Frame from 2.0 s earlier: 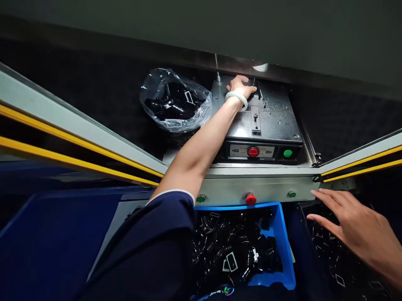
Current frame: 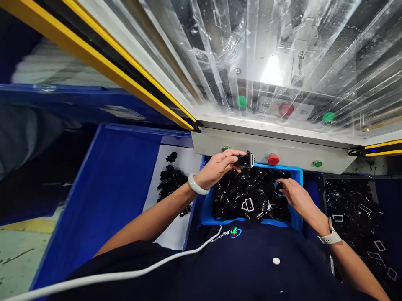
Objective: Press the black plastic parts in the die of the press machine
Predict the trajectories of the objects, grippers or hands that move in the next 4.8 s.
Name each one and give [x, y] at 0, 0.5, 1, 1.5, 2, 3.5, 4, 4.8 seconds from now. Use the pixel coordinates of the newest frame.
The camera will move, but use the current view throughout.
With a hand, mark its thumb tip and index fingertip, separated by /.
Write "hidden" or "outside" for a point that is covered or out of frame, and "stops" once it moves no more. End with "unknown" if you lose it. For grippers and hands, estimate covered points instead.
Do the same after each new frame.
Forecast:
black plastic part: [246, 161] [268, 156] [270, 120] outside [323, 1] hidden hidden [305, 15]
left hand: [239, 159]/[246, 157] [263, 159]/[266, 151] [269, 123]/[267, 119] [277, 11]/[270, 15] [303, 25]/[301, 9] [226, 179]/[229, 179] [222, 178]/[222, 181] [259, 175]/[257, 160]
right hand: [282, 189]/[277, 186] [274, 160]/[276, 163] [288, 119]/[281, 123] outside/[311, 1] [340, 182]/[340, 166] [287, 201]/[282, 200] [287, 201]/[282, 201] [272, 170]/[272, 174]

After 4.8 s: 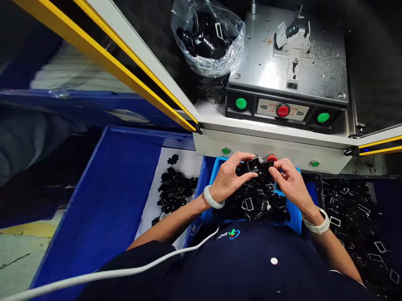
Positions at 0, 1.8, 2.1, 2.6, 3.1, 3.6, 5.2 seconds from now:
black plastic part: [256, 166] [300, 25] [295, 32] [295, 32] hidden hidden hidden
left hand: [257, 173]/[255, 159] [281, 49]/[278, 34] [236, 136]/[237, 133] [228, 151]/[232, 146] [224, 184]/[233, 180] [240, 169]/[241, 162] unknown
right hand: [270, 168]/[270, 173] [327, 177]/[330, 167] [316, 165]/[315, 163] [317, 162]/[316, 161] [271, 188]/[273, 188] [283, 176]/[283, 170] [334, 163]/[342, 151]

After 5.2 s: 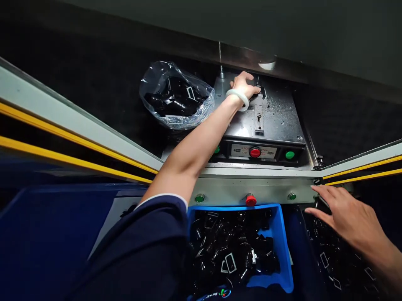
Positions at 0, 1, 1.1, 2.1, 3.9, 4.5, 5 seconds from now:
right hand: [306, 202]/[310, 186] [272, 212]/[266, 211] [246, 224]/[241, 225] [260, 226]/[257, 222] [321, 218]/[321, 199] [294, 194]/[290, 195] [252, 222]/[246, 221]

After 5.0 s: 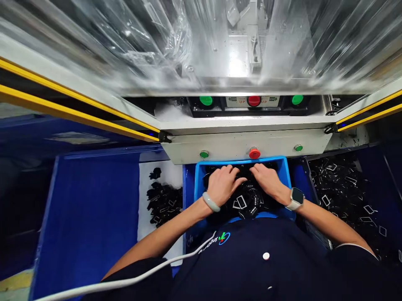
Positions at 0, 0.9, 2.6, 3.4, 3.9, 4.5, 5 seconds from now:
black plastic part: hidden [237, 165] outside hidden hidden hidden hidden
left hand: [241, 177]/[237, 176] [230, 168]/[233, 162] outside [204, 151]/[202, 141] [230, 195]/[237, 190] [234, 172]/[231, 171] [234, 156]/[236, 165]
right hand: [258, 173]/[253, 173] [264, 166]/[261, 158] [332, 159]/[334, 144] [303, 146]/[296, 146] [245, 175]/[242, 175] [251, 174]/[246, 174] [258, 179]/[248, 171]

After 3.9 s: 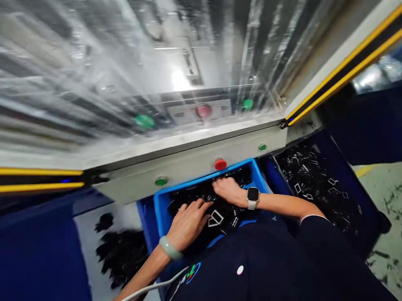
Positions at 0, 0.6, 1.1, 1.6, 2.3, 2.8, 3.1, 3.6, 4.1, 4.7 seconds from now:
black plastic part: hidden [203, 198] [199, 193] [201, 179] [117, 2] outside outside stops
left hand: [208, 213]/[214, 205] [200, 190]/[200, 188] [198, 172]/[203, 180] [206, 175]/[201, 182] outside/[118, 9] [148, 1]/outside [153, 157]/[155, 153] [162, 179]/[163, 173] [195, 197]/[193, 198] [196, 198]/[194, 185]
right hand: [219, 186]/[217, 187] [226, 183]/[221, 185] [227, 189]/[213, 185] [217, 188]/[204, 190] outside [283, 157]/[281, 145] [264, 145]/[262, 143] [263, 145]/[262, 144] [208, 186]/[216, 186] [222, 182]/[218, 181]

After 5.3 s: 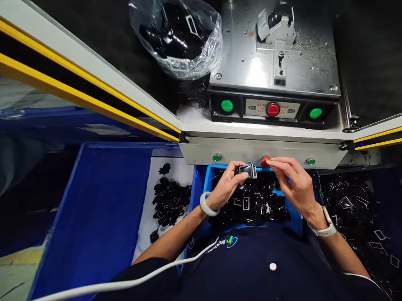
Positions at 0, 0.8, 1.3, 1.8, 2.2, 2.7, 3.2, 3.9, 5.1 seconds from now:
black plastic part: [247, 171] [253, 24] [278, 18] [278, 18] [278, 18] [278, 18] [278, 18] [278, 18] hidden
black plastic part: hidden hidden hidden hidden hidden hidden [238, 177] [244, 164] outside
left hand: [248, 174]/[245, 168] [250, 8]/[245, 21] [271, 36]/[265, 17] [219, 154]/[217, 143] [223, 182]/[225, 187] [221, 184]/[224, 189] [231, 173]/[238, 167] [249, 166]/[243, 159] [284, 17]/outside
right hand: [276, 171]/[265, 163] [271, 28]/[284, 11] [330, 184]/[327, 168] [312, 160]/[311, 159] [298, 167]/[297, 164] [232, 180]/[227, 180] [254, 182]/[251, 182] [273, 149]/[270, 148] [342, 182]/[341, 165]

